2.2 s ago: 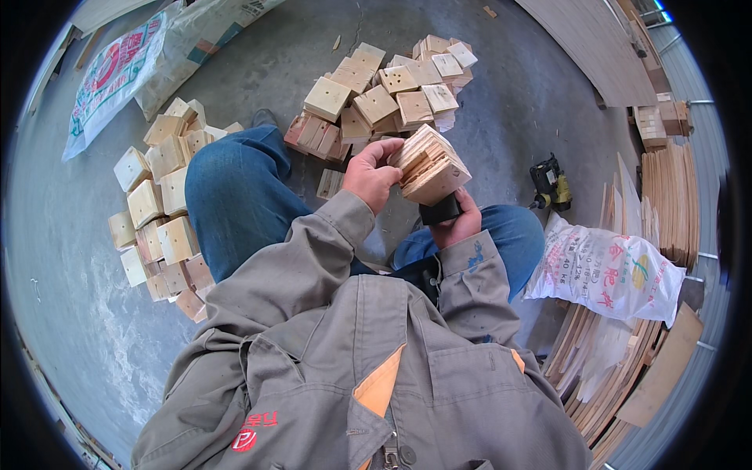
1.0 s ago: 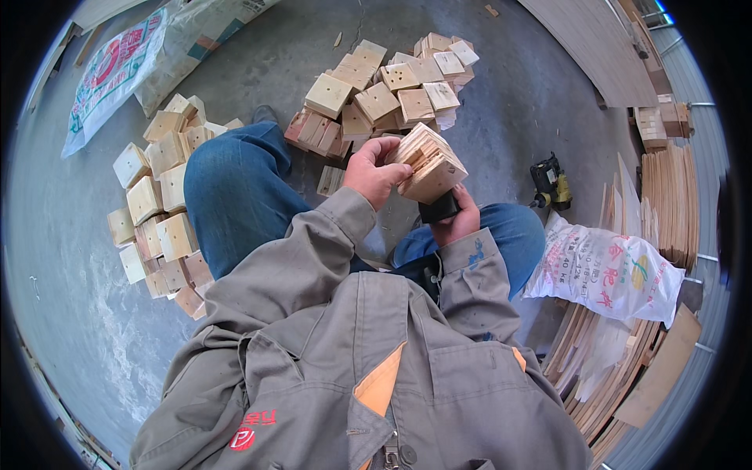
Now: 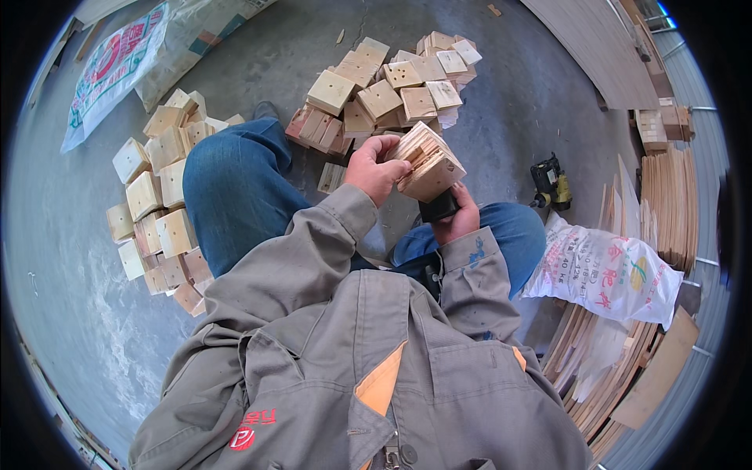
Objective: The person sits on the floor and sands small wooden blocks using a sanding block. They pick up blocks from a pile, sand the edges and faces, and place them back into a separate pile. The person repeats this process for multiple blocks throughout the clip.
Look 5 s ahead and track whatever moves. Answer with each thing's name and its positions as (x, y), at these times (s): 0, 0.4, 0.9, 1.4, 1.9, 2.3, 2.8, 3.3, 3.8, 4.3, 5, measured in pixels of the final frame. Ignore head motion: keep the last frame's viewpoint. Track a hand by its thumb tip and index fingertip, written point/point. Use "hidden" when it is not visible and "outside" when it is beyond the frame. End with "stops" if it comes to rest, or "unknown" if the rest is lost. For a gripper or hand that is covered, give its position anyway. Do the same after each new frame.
layered wooden block: (425, 162) (423, 162) (421, 162) (417, 163) (414, 164) (413, 165) stops
right hand: (453, 184)/(443, 169) (452, 185)/(442, 170) (449, 185)/(440, 172) (447, 185)/(439, 173) (445, 186)/(438, 174) (444, 186)/(437, 175) (443, 186)/(437, 175) (442, 185)/(436, 175) (441, 185)/(434, 176) stops

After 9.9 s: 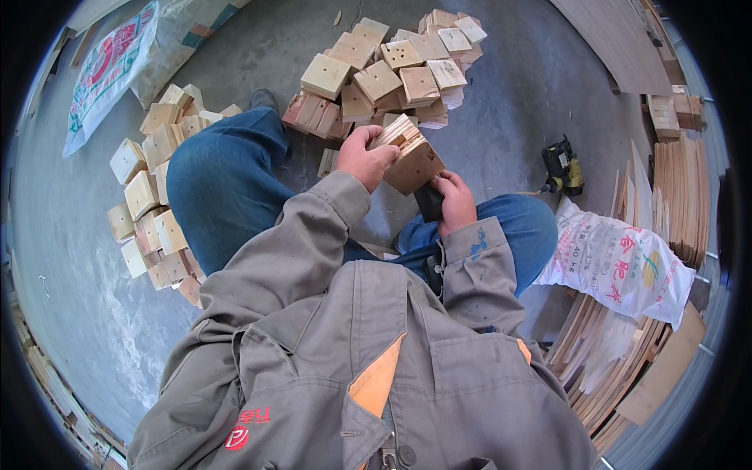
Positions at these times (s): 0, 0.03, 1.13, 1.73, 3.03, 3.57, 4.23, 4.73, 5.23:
layered wooden block: (407, 154) (406, 154) (404, 156) (403, 156) (401, 156) (406, 153) (399, 134) (396, 138) (395, 140)
black sanding block: (428, 197) (428, 198) (427, 199) (427, 200) (425, 199) (424, 200) (427, 178) (442, 163) (449, 160)
left hand: (395, 148)/(382, 131) (395, 148)/(381, 131) (393, 149)/(379, 133) (392, 150)/(379, 134) (392, 149)/(379, 133) (395, 149)/(384, 125) (388, 139)/(379, 123) (380, 138)/(380, 134) (379, 137)/(389, 118)
right hand: (435, 177)/(431, 168) (435, 178)/(431, 168) (432, 178)/(429, 170) (431, 177)/(428, 170) (429, 178)/(426, 171) (421, 184)/(418, 176) (431, 173)/(431, 164) (455, 165)/(451, 153) (456, 170)/(453, 154)

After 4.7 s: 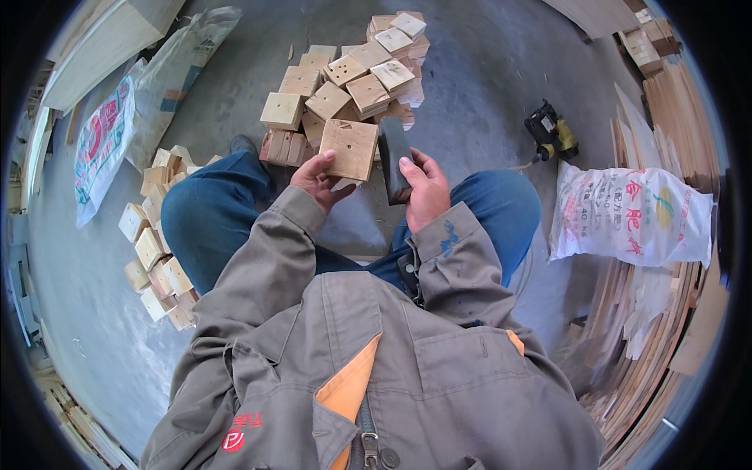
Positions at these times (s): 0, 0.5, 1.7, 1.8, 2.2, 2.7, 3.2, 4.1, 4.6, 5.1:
layered wooden block: (348, 149) (342, 151) (367, 178) (361, 177) (346, 180) (312, 141) (122, 173) (226, 337) (223, 331) (224, 323)
black sanding block: (395, 160) (397, 155) (414, 157) (411, 158) (369, 165) (399, 167) (388, 166) (393, 175) stops
left hand: (329, 154)/(335, 150) (322, 153)/(335, 133) (367, 189)/(352, 154) (362, 187)/(342, 153) (364, 199)/(336, 153) (308, 147)/(291, 126) (96, 196)/(111, 171) (215, 344)/(221, 339) (214, 342)/(223, 335) (217, 335)/(228, 331)
right hand: (405, 158)/(404, 148) (403, 162)/(403, 148) (421, 155)/(421, 145) (417, 156)/(419, 145) (373, 186)/(381, 157) (399, 172)/(405, 159) (390, 172)/(395, 156) (396, 174)/(400, 162) stops

